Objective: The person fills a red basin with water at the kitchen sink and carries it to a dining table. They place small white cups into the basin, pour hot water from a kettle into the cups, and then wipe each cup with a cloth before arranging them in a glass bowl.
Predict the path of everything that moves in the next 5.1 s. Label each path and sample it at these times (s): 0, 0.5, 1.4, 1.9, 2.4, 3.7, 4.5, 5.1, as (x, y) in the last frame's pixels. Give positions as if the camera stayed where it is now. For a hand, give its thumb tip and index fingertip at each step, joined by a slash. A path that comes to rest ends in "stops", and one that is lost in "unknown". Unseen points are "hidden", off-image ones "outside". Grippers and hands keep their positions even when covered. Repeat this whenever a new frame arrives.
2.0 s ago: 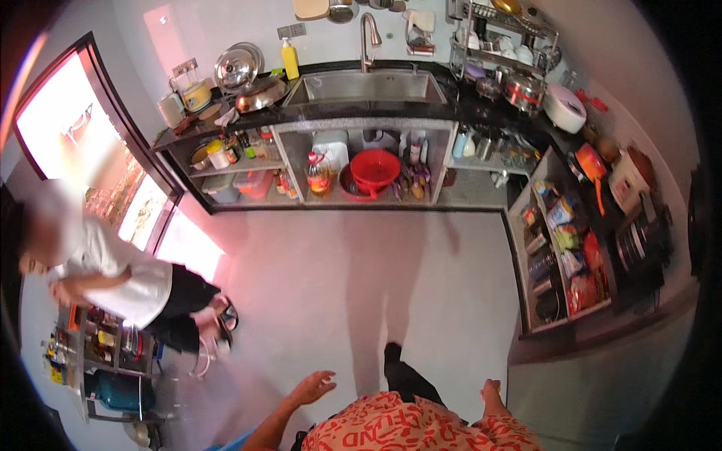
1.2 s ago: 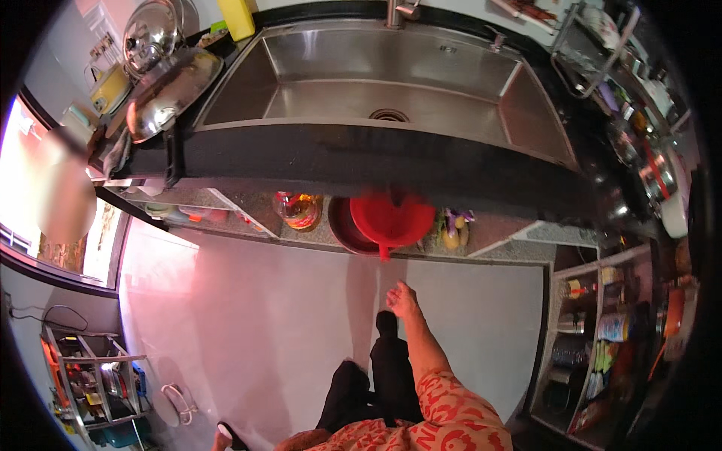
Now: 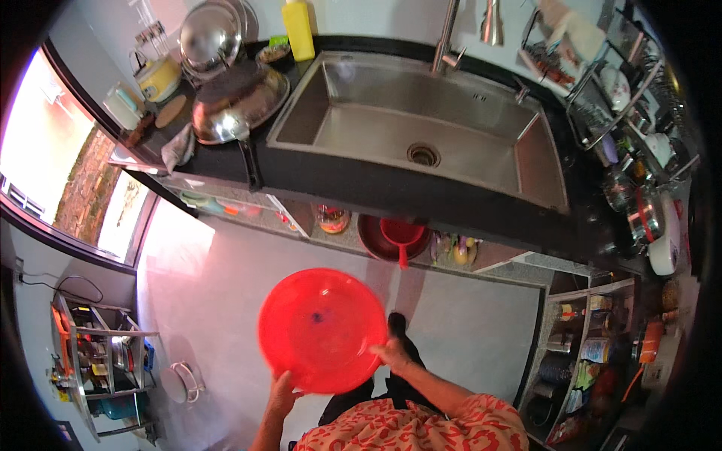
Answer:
large red plastic basin: (324, 330) (316, 219) (442, 154) (452, 155) (455, 158) (445, 170) (454, 173) (454, 174)
left hand: (289, 373)/(285, 362) (251, 295)/(259, 264) (440, 146)/(430, 137) (445, 143)/(436, 136) (445, 148)/(438, 140) (416, 141)/(411, 146) (419, 132)/(420, 134) (422, 134)/(422, 138)
right hand: (370, 346)/(369, 345) (419, 246)/(410, 233) (471, 62)/(467, 56) (460, 62)/(456, 66) (472, 70)/(472, 76) (510, 130)/(507, 127) (516, 133)/(512, 133) (519, 139)/(515, 138)

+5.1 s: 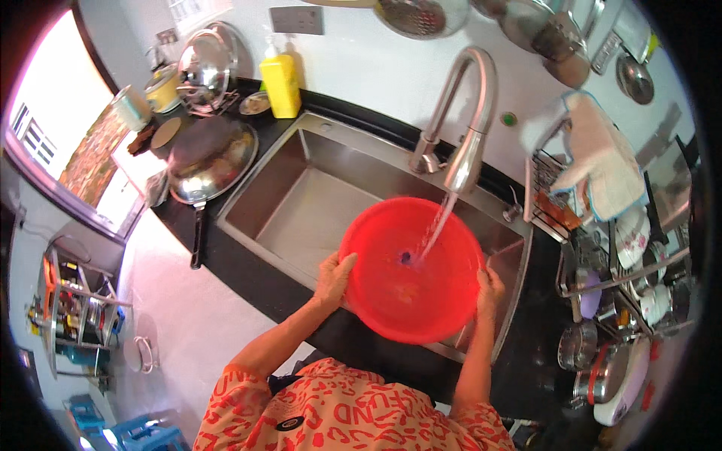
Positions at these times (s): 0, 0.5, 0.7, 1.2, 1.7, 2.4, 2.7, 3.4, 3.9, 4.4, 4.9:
right hand: (480, 269)/(479, 265) (479, 268)/(478, 264) (473, 268)/(473, 264) (466, 271)/(465, 269) (466, 271)/(465, 268) (466, 270)/(466, 267) (464, 267)/(465, 265) (463, 267)/(465, 267) stops

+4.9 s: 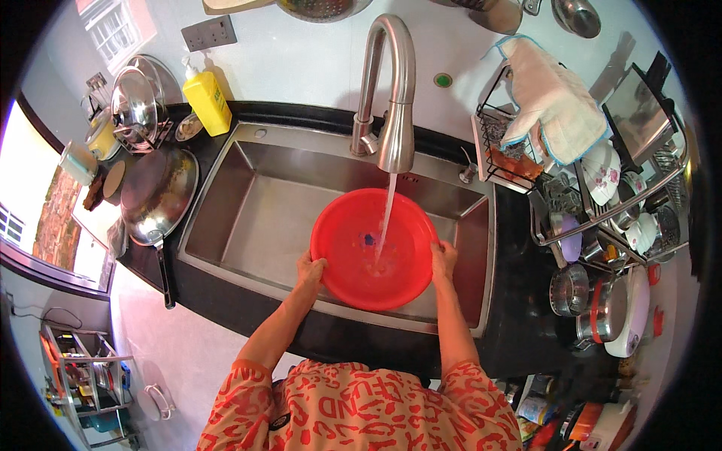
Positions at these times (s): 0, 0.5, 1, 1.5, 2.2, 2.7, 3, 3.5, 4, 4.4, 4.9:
large red plastic basin: (375, 249) (374, 250) (374, 250) (380, 248) (373, 250) (374, 250) (372, 252) (371, 250) (372, 244) (380, 233) (404, 285)
left hand: (327, 261)/(325, 247) (324, 264)/(322, 248) (328, 265)/(325, 246) (332, 266)/(331, 247) (328, 268)/(326, 247) (328, 272)/(325, 252) (327, 274)/(326, 252) (326, 275)/(324, 253) (321, 262)/(322, 240) (320, 234)/(326, 213) (334, 256)/(354, 236)
right hand: (433, 243)/(434, 243) (432, 247)/(432, 246) (433, 245)/(433, 244) (438, 243)/(439, 243) (439, 218)/(442, 213) (399, 150)/(395, 144) (388, 142)/(384, 147) (398, 151)/(397, 148) (417, 263)/(416, 252) (421, 268)/(423, 253) (432, 333)/(436, 318)

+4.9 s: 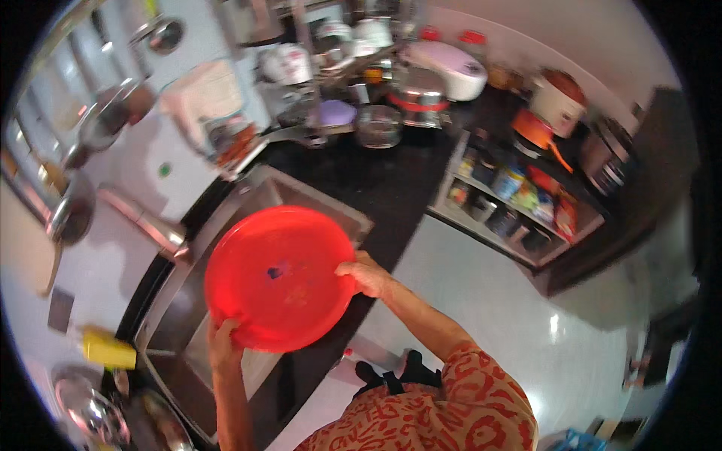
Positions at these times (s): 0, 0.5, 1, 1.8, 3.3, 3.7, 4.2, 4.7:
large red plastic basin: (281, 278) (482, 288) (595, 320) (650, 350) (671, 275) (670, 244) (668, 214) (667, 196)
left hand: (235, 322)/(230, 300) (417, 325)/(415, 287) (573, 314)/(572, 294) (643, 334)/(643, 327) (667, 274)/(667, 268) (666, 242)/(666, 237) (665, 209)/(664, 205) (663, 189)/(662, 186)
right hand: (335, 270)/(328, 262) (521, 310)/(513, 297) (603, 352)/(601, 344) (650, 375)/(648, 372) (675, 288)/(674, 286) (673, 257)/(672, 255) (672, 225)/(670, 224) (671, 205)/(670, 205)

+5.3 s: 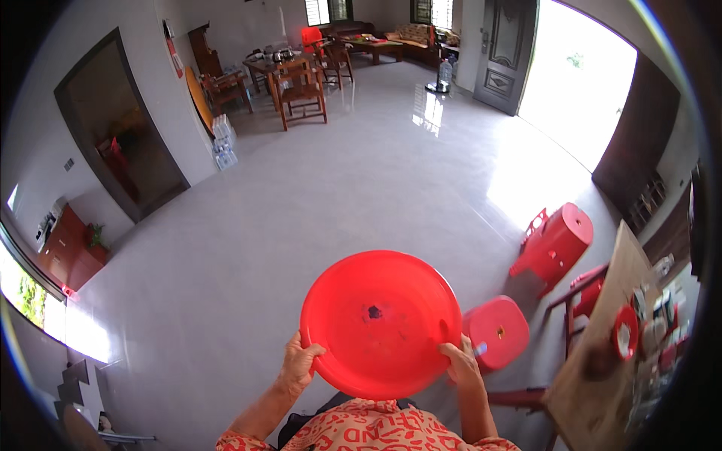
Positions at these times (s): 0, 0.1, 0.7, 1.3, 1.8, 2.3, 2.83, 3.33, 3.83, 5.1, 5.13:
large red plastic basin: (381, 325) (378, 281) (368, 130) (360, 78) (360, 58) (354, 49) (340, 44) (322, 45) (308, 49) (302, 54) (302, 54)
left hand: (323, 345)/(319, 324) (324, 307)/(322, 289) (339, 144)/(336, 139) (341, 88)/(339, 87) (346, 65)/(344, 65) (345, 55)/(342, 54) (333, 48)/(330, 48) (319, 49)/(315, 49) (310, 53)/(306, 54) (308, 55)/(309, 59) (308, 55)/(310, 59)
right hand: (440, 341)/(437, 333) (436, 309)/(435, 303) (407, 147)/(405, 146) (384, 84)/(384, 87) (378, 62)/(379, 64) (370, 50)/(369, 52) (354, 45)/(353, 46) (333, 43)/(330, 44) (316, 48)/(313, 50) (296, 56)/(293, 55) (296, 57)/(293, 56)

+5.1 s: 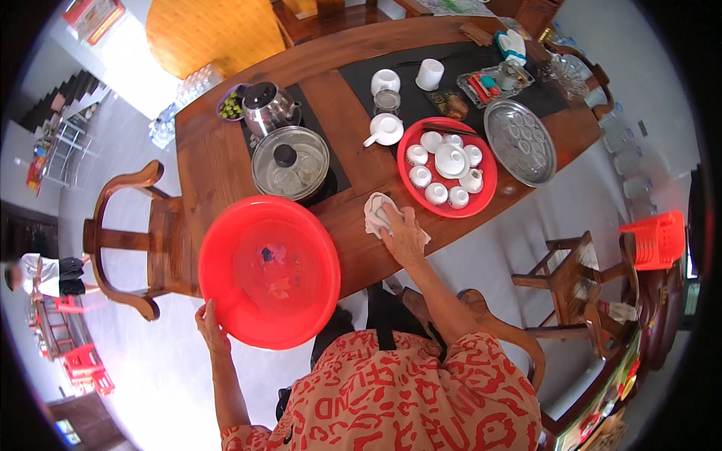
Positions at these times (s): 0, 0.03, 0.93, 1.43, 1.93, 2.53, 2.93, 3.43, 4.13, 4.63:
white wiping cloth: (384, 216) (385, 218) (368, 226) stops
black tea tongs: (449, 129) (449, 129) (449, 129) (449, 129) (449, 129) (449, 129) (438, 129) (435, 125) (430, 119) (430, 119)
white lidded tea bowl: (451, 160) (451, 160) (451, 160) (451, 160) (451, 160) (451, 160) (451, 160) (451, 160) (442, 179) (458, 170)
left hand: (212, 303)/(209, 302) (213, 306)/(211, 306) (176, 306)/(160, 304) (174, 290)/(163, 285) (236, 269)/(231, 266) (411, 182)/(405, 157) (397, 185)/(387, 169) (395, 206)/(382, 186) (423, 173)/(431, 148) (423, 171)/(433, 151)
right hand: (386, 229)/(391, 206) (385, 229)/(389, 207) (469, 314)/(479, 312) (473, 312)/(484, 312) (484, 289)/(490, 294) (477, 193)/(485, 168) (457, 143)/(458, 131) (437, 132)/(439, 129) (447, 206)/(435, 165) (457, 189)/(456, 152)

